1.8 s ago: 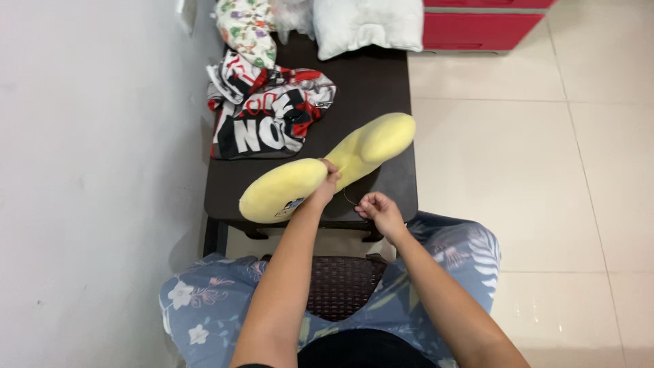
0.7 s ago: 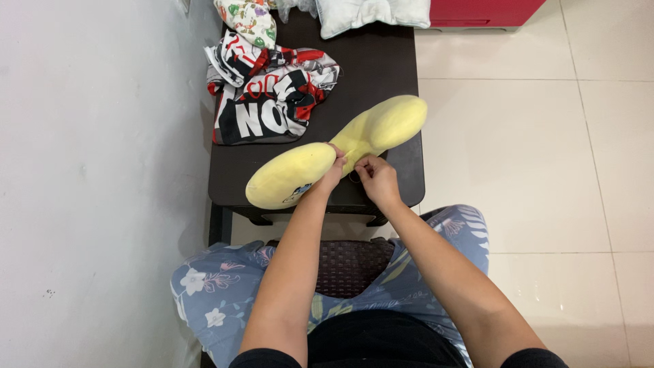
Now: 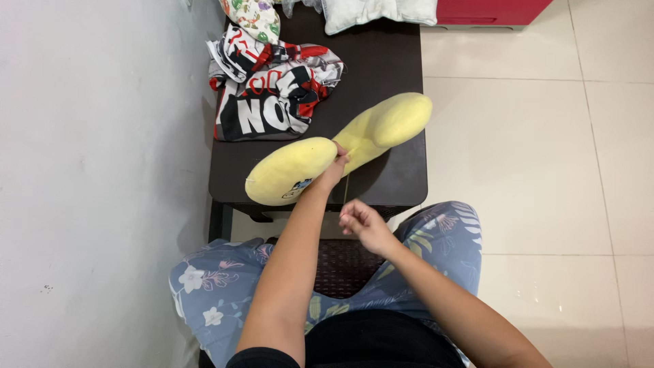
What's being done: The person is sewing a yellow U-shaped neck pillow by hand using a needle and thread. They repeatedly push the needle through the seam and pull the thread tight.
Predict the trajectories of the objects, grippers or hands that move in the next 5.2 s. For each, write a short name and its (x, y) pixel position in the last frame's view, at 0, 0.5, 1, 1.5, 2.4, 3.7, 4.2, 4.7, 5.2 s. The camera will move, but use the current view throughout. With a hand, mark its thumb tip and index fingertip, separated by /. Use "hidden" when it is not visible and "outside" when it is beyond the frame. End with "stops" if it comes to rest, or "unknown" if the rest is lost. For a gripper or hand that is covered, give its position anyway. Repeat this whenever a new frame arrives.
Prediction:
yellow U-shaped neck pillow: (353, 144) (356, 142) (355, 143) (354, 142) (347, 160) (353, 157) (344, 154) (349, 152) (359, 147)
sewing needle with yellow thread: (344, 204) (359, 173) (359, 163) (364, 153) (343, 159) (386, 172) (362, 146) (360, 142) (378, 128)
left hand: (349, 157)/(343, 155) (351, 156)/(346, 155) (351, 154)/(347, 155) (353, 157)/(348, 154) (352, 166)/(346, 163) (351, 176)/(350, 172) (355, 180)/(355, 172) (354, 165)/(349, 163) (383, 147)/(376, 139)
right hand: (344, 217)/(344, 218) (362, 175)/(364, 173) (363, 164)/(364, 163) (369, 154)/(372, 151) (344, 151)/(345, 153) (394, 163)/(394, 165) (369, 142)/(372, 142) (368, 135)/(370, 137) (379, 115)/(382, 118)

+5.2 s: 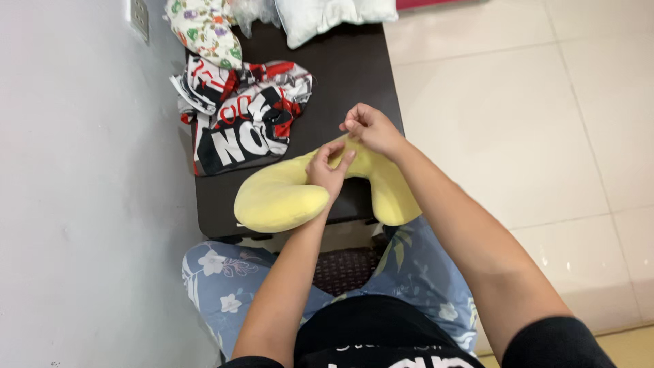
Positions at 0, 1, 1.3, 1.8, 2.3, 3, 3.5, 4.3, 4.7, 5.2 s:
yellow U-shaped neck pillow: (332, 155) (318, 138) stops
sewing needle with yellow thread: (346, 134) (355, 96) (360, 89) (377, 92) (333, 163) (323, 162) (313, 204) (282, 216) (288, 231) (318, 224)
left hand: (354, 152)/(347, 145) (342, 155)/(323, 131) (343, 144)/(351, 139) (320, 169)/(328, 169) (314, 174)/(317, 176) (224, 183)/(219, 177) (304, 203)/(321, 198) (277, 217)/(274, 209) (281, 240)/(283, 235) (298, 236)/(301, 233)
right hand: (346, 122)/(348, 123) (359, 82)/(360, 82) (364, 75)/(367, 74) (396, 60)/(397, 65) (411, 102)/(416, 102) (338, 149)/(337, 153) (314, 205)/(315, 200) (304, 205)/(300, 210) (303, 183)/(294, 185) (334, 157)/(326, 154)

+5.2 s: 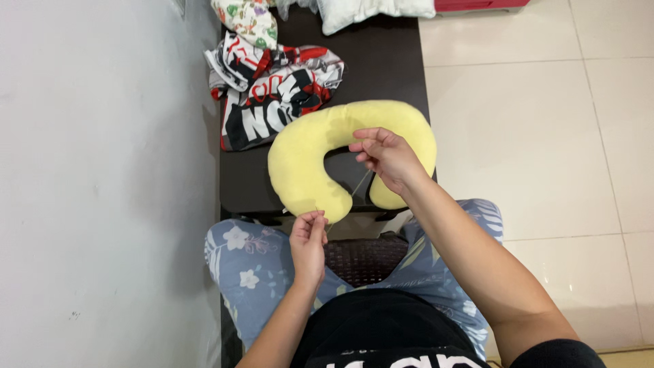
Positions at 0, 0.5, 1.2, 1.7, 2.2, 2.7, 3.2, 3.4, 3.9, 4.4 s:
sewing needle with yellow thread: (342, 208) (333, 204) (349, 208) (351, 206) (357, 203) (372, 213) (369, 212) (360, 211) stops
left hand: (321, 217)/(324, 215) (323, 196)/(326, 192) (330, 216)/(333, 213) (330, 216)/(333, 213) (345, 199)/(347, 191) (366, 217)/(369, 206) (363, 217)/(364, 214) (353, 206)/(356, 206) (355, 213)/(355, 213) (353, 214)/(353, 215)
right hand: (366, 141)/(358, 138) (367, 162)/(364, 173) (373, 165)/(365, 165) (376, 165)/(368, 164) (382, 199)/(401, 187) (377, 222)/(402, 214) (371, 225)/(393, 214) (374, 215)/(377, 193) (374, 191)/(372, 196) (371, 195)/(368, 195)

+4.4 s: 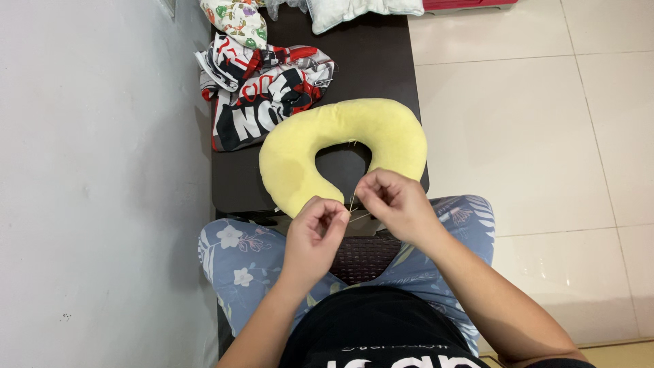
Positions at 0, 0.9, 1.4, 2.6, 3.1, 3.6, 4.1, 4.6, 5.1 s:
sewing needle with yellow thread: (352, 206) (342, 196) (360, 210) (360, 208) (347, 215) (352, 206) (347, 212) (353, 213) (355, 209)
left hand: (344, 215)/(344, 216) (336, 200)/(339, 202) (350, 220)/(350, 217) (347, 219)/(351, 221) (335, 202)/(335, 202) (336, 213)/(340, 212) (339, 213)/(338, 212) (348, 220)/(347, 221) (352, 225)/(351, 223)
right hand: (362, 195)/(358, 196) (353, 207)/(349, 212) (373, 181)/(370, 188) (376, 190)/(375, 192) (363, 223)/(363, 224) (366, 198)/(364, 196) (360, 211)/(357, 216) (360, 204)/(357, 207) (357, 198)/(355, 201)

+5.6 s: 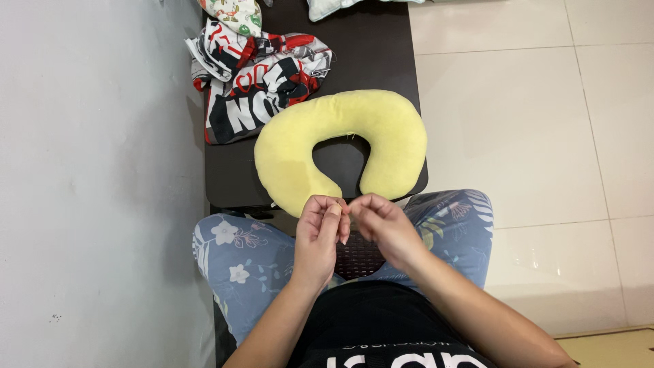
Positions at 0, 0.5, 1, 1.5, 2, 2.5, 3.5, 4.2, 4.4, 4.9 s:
yellow U-shaped neck pillow: (339, 113) (339, 113) (339, 113) (339, 113) (339, 113) (339, 113) (345, 118) (339, 146) (334, 146) (341, 141)
sewing needle with yellow thread: (343, 205) (346, 202) (354, 203) (348, 191) (346, 199) (375, 169) (379, 195) (371, 184) (369, 182) (364, 175)
left hand: (336, 205)/(341, 208) (345, 206)/(348, 208) (337, 203)/(342, 202) (350, 199)/(345, 193) (296, 185)/(298, 187) (282, 169)/(287, 172) (309, 210)/(322, 182) (279, 159)/(273, 133) (288, 153)/(284, 124) (342, 150)/(341, 138)
right hand: (357, 209)/(350, 207) (357, 204)/(350, 203) (384, 179)/(379, 179) (352, 200)/(348, 199) (354, 201)/(353, 199) (393, 170)/(395, 165) (383, 195)/(380, 193) (372, 159)/(362, 134) (370, 149)/(357, 126) (367, 192)/(363, 189)

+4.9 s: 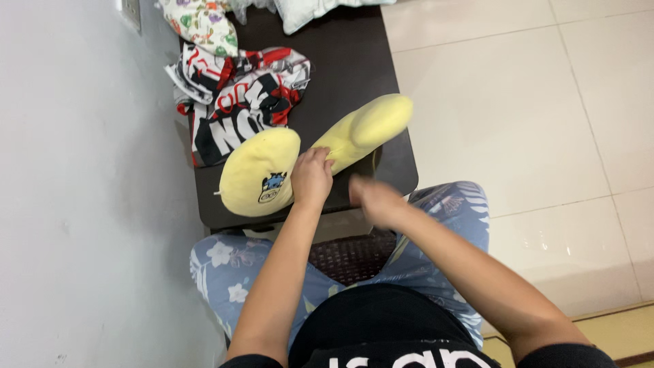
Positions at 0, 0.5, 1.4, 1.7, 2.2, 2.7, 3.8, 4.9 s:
yellow U-shaped neck pillow: (329, 151) (335, 142) (331, 139) (331, 140) (332, 140) (332, 139) (333, 136) (328, 144)
sewing needle with yellow thread: (355, 184) (346, 158) (342, 156) (343, 157) (341, 157) (340, 157) (340, 152) (345, 176)
right hand: (360, 201)/(356, 198) (349, 161)/(351, 160) (344, 157)/(348, 156) (345, 158)/(347, 156) (343, 158)/(347, 156) (344, 157)/(346, 155) (345, 156)/(344, 153) (336, 155)/(341, 137)

